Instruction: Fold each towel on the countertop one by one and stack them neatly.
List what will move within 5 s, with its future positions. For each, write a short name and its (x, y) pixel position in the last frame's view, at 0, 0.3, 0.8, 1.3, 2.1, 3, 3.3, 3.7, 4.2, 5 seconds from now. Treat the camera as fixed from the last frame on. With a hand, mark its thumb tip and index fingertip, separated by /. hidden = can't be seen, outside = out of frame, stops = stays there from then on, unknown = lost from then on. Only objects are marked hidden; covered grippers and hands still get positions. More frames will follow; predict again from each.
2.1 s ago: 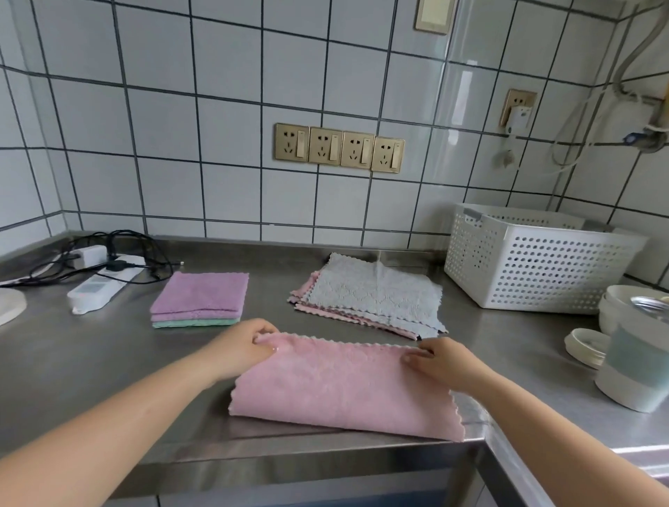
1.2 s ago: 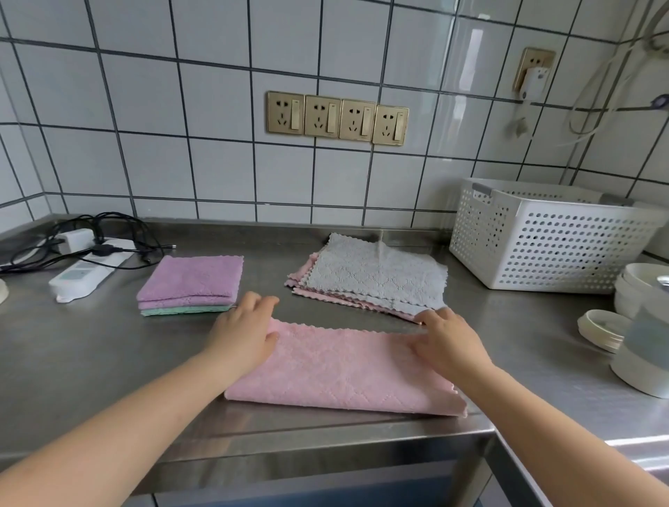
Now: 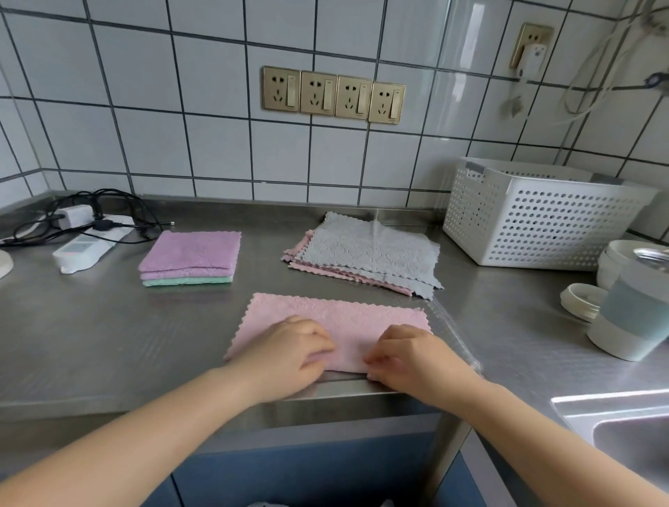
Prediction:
pink towel: (340, 332) (335, 333) (304, 398) (299, 393) (284, 322) (289, 333) (284, 333) (281, 334) (280, 329) (193, 231)
left hand: (331, 356)/(340, 340) (348, 369)/(352, 368) (240, 375)/(261, 378) (236, 404)/(291, 364) (261, 326)/(250, 274) (274, 312)/(282, 283) (286, 324)/(291, 300) (261, 322)/(254, 295) (263, 326)/(271, 290) (173, 223)/(174, 204)
right hand: (366, 368)/(364, 362) (359, 363)/(359, 362) (260, 385)/(260, 400) (362, 391)/(321, 362) (318, 318)/(341, 331) (306, 306)/(307, 282) (292, 328)/(290, 302) (304, 332)/(315, 306) (306, 331)/(315, 305) (223, 229)/(225, 218)

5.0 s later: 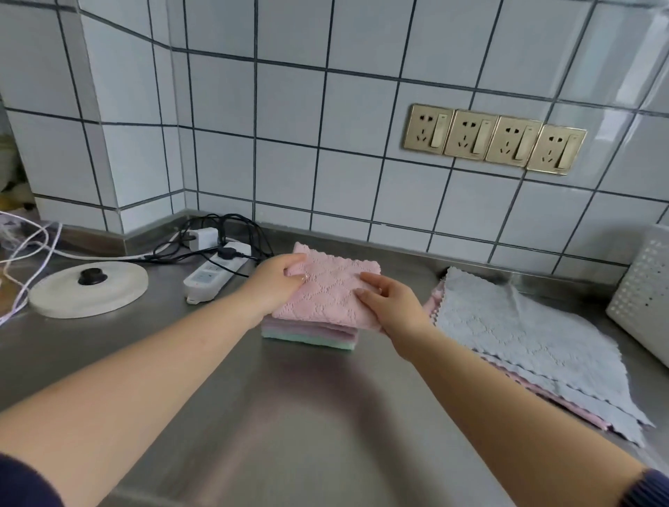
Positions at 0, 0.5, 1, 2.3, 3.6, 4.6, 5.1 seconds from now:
pink towel: (329, 290) (313, 291) (318, 304) (314, 295) stops
purple and gray towel: (528, 337) (528, 337) (528, 337) (518, 327) (512, 420) (483, 455) (473, 435)
left hand: (304, 272)/(306, 248) (291, 280)/(290, 261) (320, 290)/(322, 287) (483, 347)/(480, 337) (438, 397)/(430, 405) (399, 425)/(404, 378) (396, 407)/(391, 360)
right hand: (357, 287)/(357, 272) (337, 289)/(336, 282) (323, 275)/(314, 263) (542, 373)/(534, 362) (630, 468)/(646, 496) (623, 464)/(643, 506) (611, 436)/(638, 481)

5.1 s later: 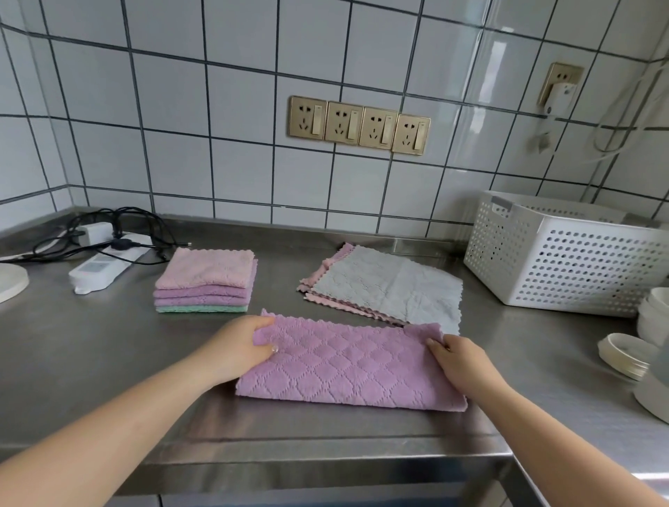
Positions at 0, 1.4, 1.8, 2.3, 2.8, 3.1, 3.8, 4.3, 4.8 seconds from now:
purple and gray towel: (350, 363) (348, 363) (333, 358) (356, 374) (319, 411) (315, 425) (321, 356) (327, 348) (329, 351)
left hand: (275, 346)/(274, 313) (303, 361)/(289, 327) (358, 396)/(371, 391) (311, 411)/(322, 409) (259, 385)/(279, 388) (246, 434)/(295, 404) (285, 347)/(286, 327) (292, 339)/(299, 315) (298, 323)/(307, 294)
right hand: (431, 338)/(442, 361) (384, 360)/(397, 333) (355, 335)/(341, 320) (367, 330)/(358, 324) (364, 392)/(356, 388) (381, 458)/(342, 421) (355, 351)/(376, 376) (362, 333)/(365, 343) (360, 313)/(360, 294)

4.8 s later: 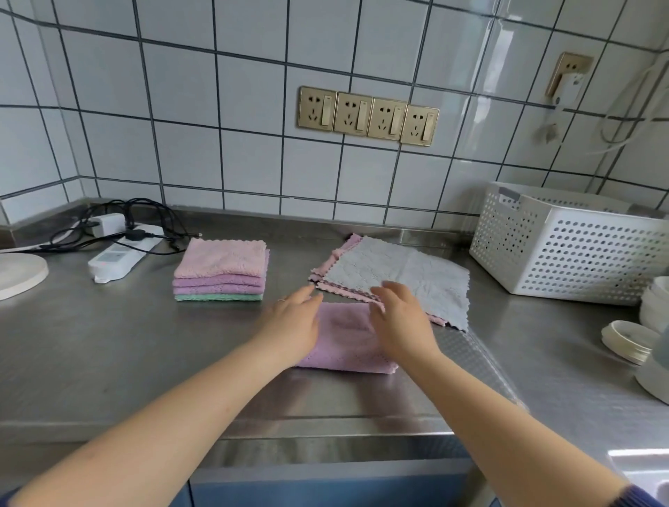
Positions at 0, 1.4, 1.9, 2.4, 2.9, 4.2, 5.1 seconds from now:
purple and gray towel: (344, 337) (325, 315) (246, 238) (222, 245) (224, 252) stops
left hand: (315, 310)/(322, 282) (308, 305)/(317, 272) (224, 230)/(229, 205) (193, 235)/(198, 222) (209, 231)/(218, 223) (308, 256)/(305, 263) (377, 278)/(374, 286)
right hand: (374, 300)/(373, 282) (337, 316)/(355, 285) (277, 232)/(272, 224) (250, 240)/(246, 238) (235, 229)/(231, 219) (379, 275)/(366, 266) (399, 291)/(420, 300)

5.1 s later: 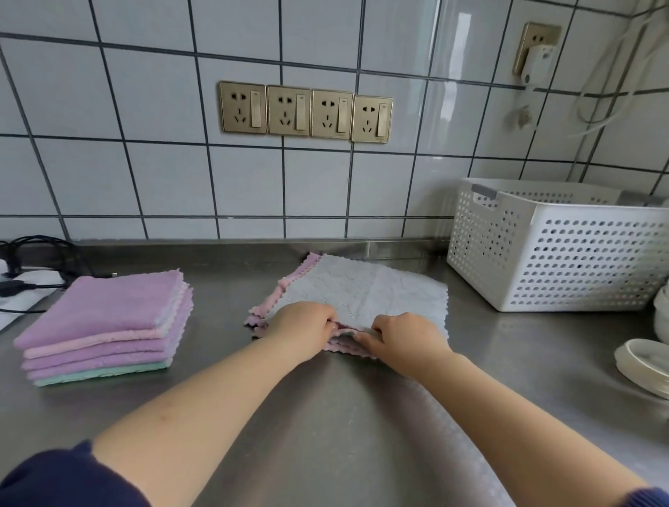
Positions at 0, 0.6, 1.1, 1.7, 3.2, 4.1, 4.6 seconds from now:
purple and gray towel: (364, 300) (361, 298) (359, 278) (317, 400) (320, 448) (312, 459) (295, 463)
left hand: (330, 315)/(328, 325) (316, 328)/(325, 325) (285, 274)/(307, 270) (219, 397)/(212, 400) (195, 401)/(187, 347) (263, 456)/(255, 393) outside
right hand: (358, 330)/(386, 339) (369, 333)/(368, 324) (426, 296)/(418, 294) (402, 402)/(437, 415) (408, 369)/(419, 357) (343, 457)/(362, 390) (331, 409)/(308, 400)

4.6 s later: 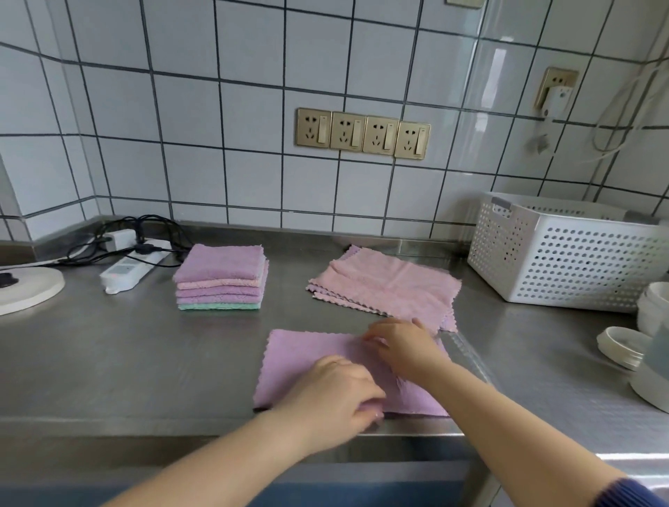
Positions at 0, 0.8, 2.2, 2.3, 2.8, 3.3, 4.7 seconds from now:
purple and gray towel: (350, 368) (357, 392) (344, 337) (342, 337) (341, 336) (336, 336) (287, 274)
left hand: (382, 408)/(380, 401) (288, 396)/(298, 391) (311, 340)/(315, 320) (310, 341)/(318, 332) (308, 329)/(312, 314) (329, 335)/(330, 314) (268, 266)/(271, 240)
right hand: (374, 340)/(357, 336) (386, 361)/(380, 358) (364, 321)/(389, 334) (363, 321)/(386, 332) (370, 311)/(379, 304) (339, 331)/(341, 315) (304, 273)/(312, 249)

